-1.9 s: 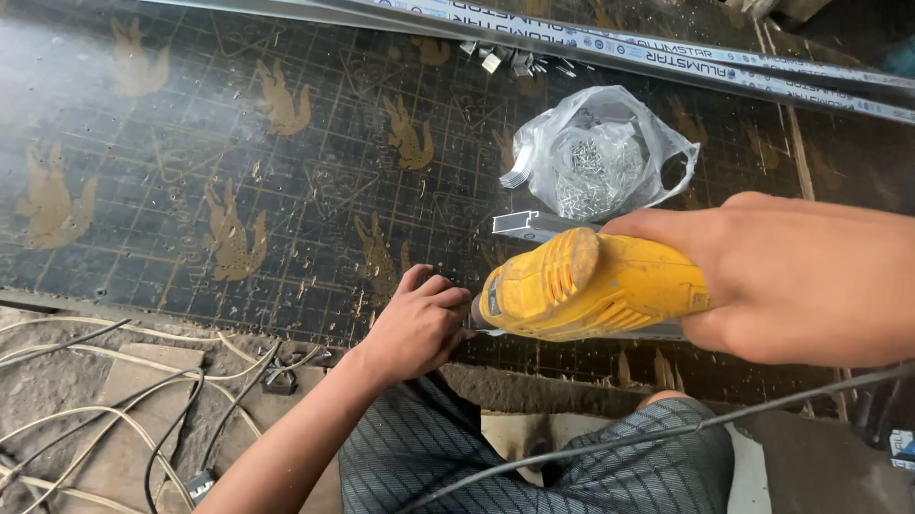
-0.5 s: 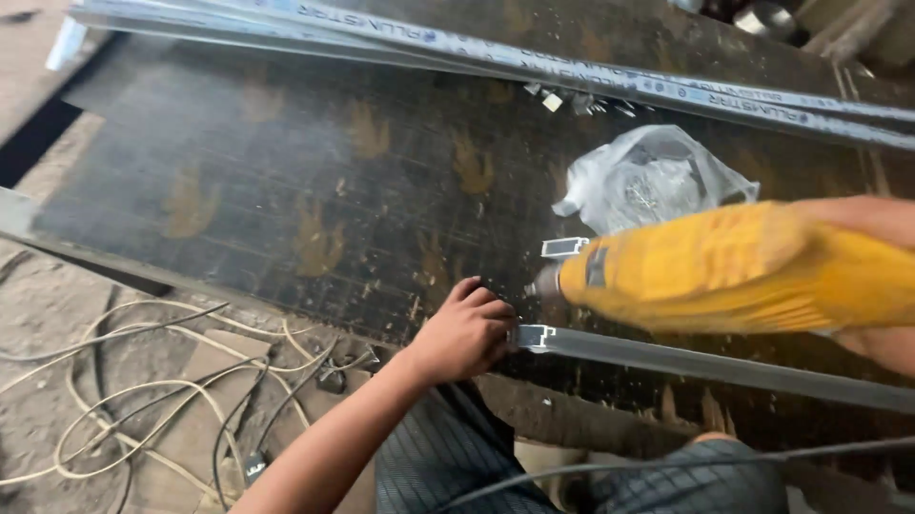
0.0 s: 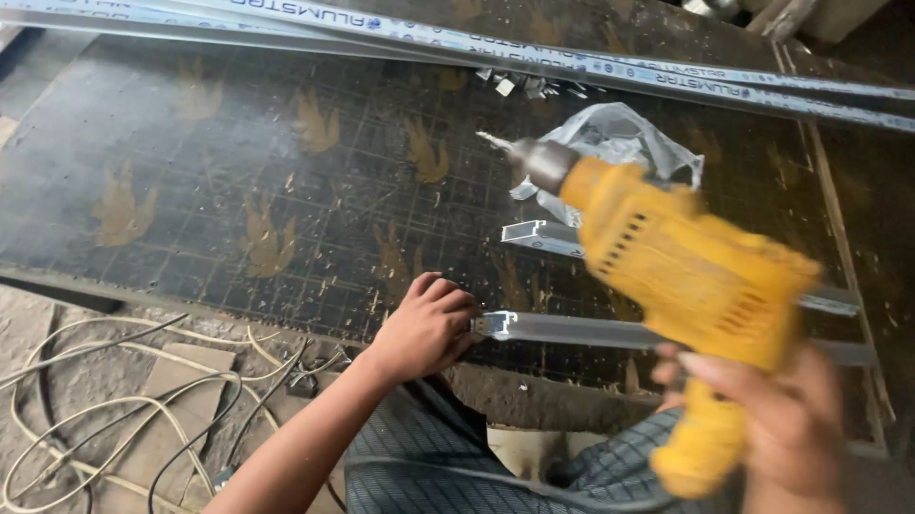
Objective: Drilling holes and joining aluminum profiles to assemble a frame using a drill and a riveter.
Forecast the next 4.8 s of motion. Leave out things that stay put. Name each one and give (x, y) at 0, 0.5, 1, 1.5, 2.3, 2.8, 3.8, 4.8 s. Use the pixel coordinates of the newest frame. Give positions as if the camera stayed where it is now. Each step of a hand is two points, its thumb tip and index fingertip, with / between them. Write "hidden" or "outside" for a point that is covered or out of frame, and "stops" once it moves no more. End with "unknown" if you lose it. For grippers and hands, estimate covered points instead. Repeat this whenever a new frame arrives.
yellow electric drill: (686, 271) (396, 259) (373, 242) (363, 260) stops
short aluminum profile with green logo: (650, 337) (691, 337) (691, 337) (689, 333) (661, 329) stops
hand riveter: outside outside outside outside outside outside (667, 482) (603, 476)
left hand: (481, 339)/(480, 317) (330, 262)/(344, 248) (392, 286)/(363, 221) (471, 308)/(463, 302) (560, 397)/(562, 365) (426, 387)/(430, 405) (528, 427)/(513, 413) (634, 435)/(635, 421)
right hand: (693, 361)/(681, 316) (393, 299)/(379, 284) (503, 243)/(504, 242) (588, 187)/(594, 180) (601, 354)/(599, 359) outside outside/(620, 464) (624, 474)/(571, 482)

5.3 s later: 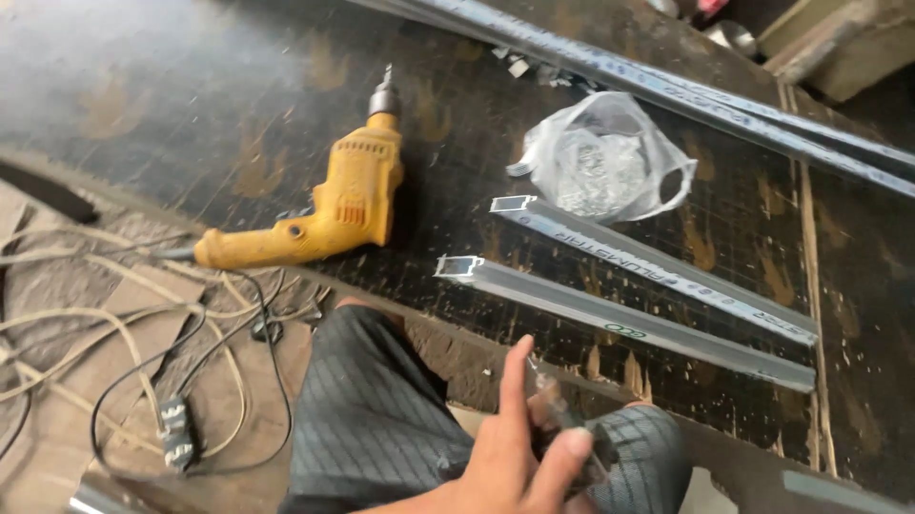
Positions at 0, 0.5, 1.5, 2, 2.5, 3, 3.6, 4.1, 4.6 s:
short aluminum profile with green logo: (622, 321) (622, 321) (420, 106) (365, 92) (200, 66) (106, 104) (12, 93) (114, 45) (118, 38)
hand riveter: (558, 447) (556, 445) (563, 468) (548, 445) (561, 340) (499, 263) (502, 268) (469, 253) (478, 293)
small silver rivet: (559, 362) (545, 348) (506, 347) hidden hidden hidden hidden hidden hidden
left hand: (573, 427)/(522, 334) (555, 359)/(536, 287) (484, 193)/(464, 183) (462, 195)/(444, 191) (414, 170)/(410, 155) (300, 157)/(338, 143) (323, 162)/(342, 154) (319, 128)/(332, 134) (355, 130)/(341, 144)

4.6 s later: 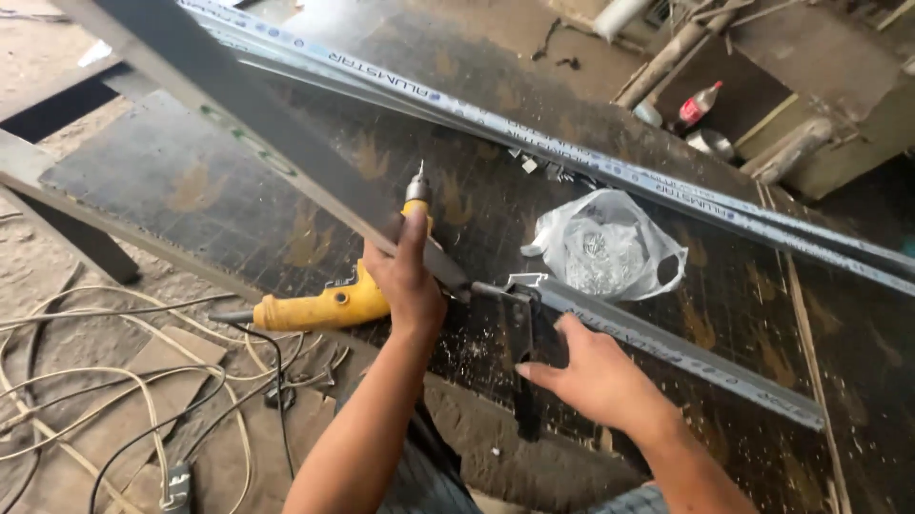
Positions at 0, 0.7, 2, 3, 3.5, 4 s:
short aluminum profile with green logo: (257, 136) (276, 141) (298, 115) (602, 307) (721, 314) (627, 362)
hand riveter: (522, 343) (534, 313) (553, 325) (871, 495) outside outside
left hand: (421, 206)/(404, 216) (411, 207)/(413, 222) (455, 202)/(462, 224) (501, 268)/(521, 253) unknown
right hand: (521, 368)/(552, 355) (505, 336)/(531, 335) (534, 361)/(573, 361) (855, 487)/outside (767, 457)/(756, 401) (697, 419)/(682, 400)

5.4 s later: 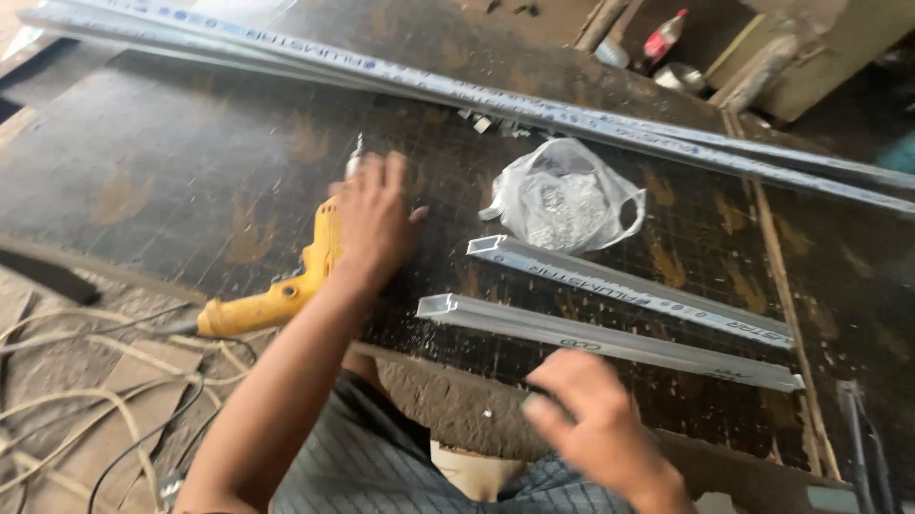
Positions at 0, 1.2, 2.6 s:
yellow electric drill: (322, 257) (322, 257) (383, 293)
small metal corner bracket: hidden (480, 118) (310, 289)
left hand: (422, 214)/(398, 162) (480, 133)/(487, 125) (322, 295)/(320, 310)
right hand: (537, 405)/(533, 376) (505, 378)/(538, 383) (358, 331)/(348, 320)

